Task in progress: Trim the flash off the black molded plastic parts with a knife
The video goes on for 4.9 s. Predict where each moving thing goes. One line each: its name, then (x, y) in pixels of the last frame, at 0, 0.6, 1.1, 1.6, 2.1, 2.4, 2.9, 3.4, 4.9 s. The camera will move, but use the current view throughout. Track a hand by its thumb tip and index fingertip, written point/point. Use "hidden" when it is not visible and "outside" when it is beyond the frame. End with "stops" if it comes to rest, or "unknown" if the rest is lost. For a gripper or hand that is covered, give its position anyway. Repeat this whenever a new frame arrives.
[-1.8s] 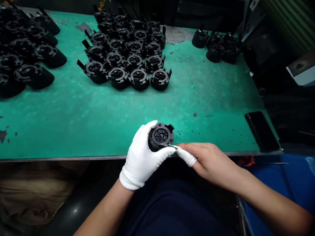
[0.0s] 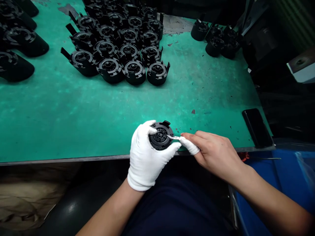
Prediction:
black round molded plastic part: (160, 136) (156, 134) (155, 131) (159, 136) (159, 136) (159, 137) (159, 137) (160, 136) (149, 132)
small metal trimming knife: (176, 138) (175, 136) (170, 131) (172, 144) (169, 144) (169, 144) (169, 142) (170, 144) (165, 127)
left hand: (176, 144)/(157, 130) (164, 150)/(158, 117) (163, 147)/(159, 116) (174, 149)/(155, 122) (174, 149)/(155, 121) (175, 149)/(155, 121) (175, 149)/(156, 121) (176, 151)/(157, 120) (159, 139)/(143, 113)
right hand: (191, 145)/(181, 136) (188, 139)/(179, 134) (185, 133)/(175, 128) (194, 154)/(175, 142) (191, 155)/(172, 144) (189, 153)/(171, 144) (188, 151)/(172, 142) (190, 151)/(173, 146) (181, 130)/(168, 124)

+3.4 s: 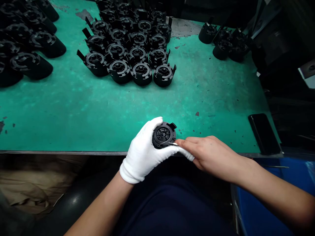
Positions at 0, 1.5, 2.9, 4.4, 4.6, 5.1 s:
black round molded plastic part: (163, 135) (153, 130) (157, 130) (153, 133) (154, 133) (157, 133)
small metal trimming knife: (173, 144) (168, 127) (166, 128) (168, 137) (167, 140) (166, 138)
left hand: (179, 150)/(161, 120) (162, 138)/(149, 112) (165, 134)/(148, 114) (163, 142)/(153, 113) (164, 143)/(157, 114) (164, 145)/(162, 115)
right hand: (192, 152)/(176, 146) (185, 131)/(172, 124) (176, 134)/(169, 126) (187, 146)/(170, 136) (188, 148)/(169, 140) (188, 145)/(171, 140)

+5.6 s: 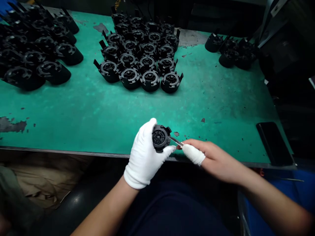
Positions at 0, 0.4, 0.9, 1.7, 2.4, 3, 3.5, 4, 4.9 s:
black round molded plastic part: (159, 138) (159, 138) (155, 139) (151, 134) (153, 132) (153, 143) (164, 167) (160, 161) (159, 160)
small metal trimming knife: (177, 142) (169, 158) (162, 167) (172, 133) (170, 133) (183, 142) (186, 174) (172, 161) (176, 168)
left hand: (171, 146)/(155, 120) (170, 146)/(151, 121) (169, 147)/(147, 128) (167, 147)/(140, 117) (165, 138)/(148, 117) (159, 135)/(150, 118) (161, 162)/(161, 151) (159, 159)/(156, 151) (159, 160)/(157, 150)
right hand: (184, 154)/(175, 154) (167, 178)/(162, 180) (161, 174)/(158, 179) (182, 137)/(174, 132) (181, 135)/(172, 130) (174, 156)/(168, 131) (179, 187)/(171, 167) (176, 165)/(170, 179) (169, 177)/(167, 158)

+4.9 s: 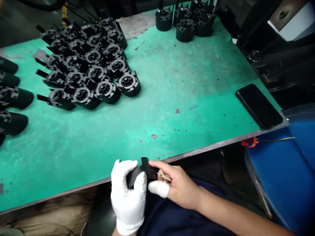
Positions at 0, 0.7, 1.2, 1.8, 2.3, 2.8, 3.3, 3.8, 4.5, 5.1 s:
black round molded plastic part: (140, 176) (140, 187) (141, 179) (141, 179) (144, 182) (143, 180) (142, 180) (143, 181) (112, 181) (129, 185)
small metal trimming knife: (162, 176) (163, 165) (154, 171) (155, 169) (155, 169) (153, 168) (153, 169) (153, 168) (162, 170) (160, 154)
left hand: (141, 175)/(135, 166) (150, 185)/(137, 170) (152, 175)/(145, 171) (152, 176)/(146, 172) (152, 179)/(149, 179) (152, 179)/(152, 181) (153, 178)/(151, 180) (153, 179)/(151, 180) (117, 190)/(96, 169) (136, 208)/(124, 167)
right hand: (155, 189)/(151, 168) (163, 175)/(157, 179) (160, 174)/(160, 186) (161, 171)/(165, 183) (161, 173)/(158, 181) (159, 171)/(167, 183) (160, 172)/(167, 182) (159, 173)/(167, 183) (164, 177)/(157, 178) (149, 172)/(159, 179)

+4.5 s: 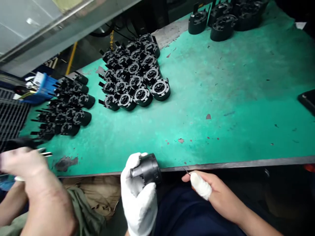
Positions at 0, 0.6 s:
black round molded plastic part: (147, 172) (162, 179)
small metal trimming knife: (188, 172) (190, 157)
left hand: (152, 181)/(135, 159) (169, 200)/(157, 162)
right hand: (190, 180)/(182, 179) (180, 172)/(189, 181)

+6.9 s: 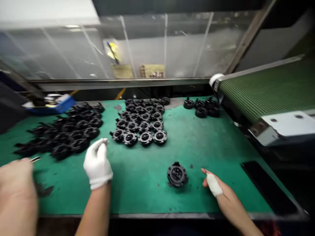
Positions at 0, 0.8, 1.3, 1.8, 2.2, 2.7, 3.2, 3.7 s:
black round molded plastic part: (177, 175) (182, 173) (178, 174) (181, 176) (164, 182) stops
small metal trimming knife: (206, 172) (213, 167) (192, 178) (206, 158) (184, 186) (204, 157) (177, 184) (175, 184)
left hand: (112, 142)/(112, 136) (189, 184)/(181, 158) (180, 189)/(171, 154) (185, 189)/(180, 158) (169, 204)/(160, 162) (172, 192)/(165, 165) (178, 199)/(165, 165) (179, 194)/(167, 167)
right hand: (212, 183)/(203, 175) (226, 179)/(217, 169) (206, 185)/(196, 176) (219, 165)/(209, 157) (202, 192)/(188, 181) (214, 167)/(206, 158) (192, 190)/(182, 181) (193, 192)/(180, 180)

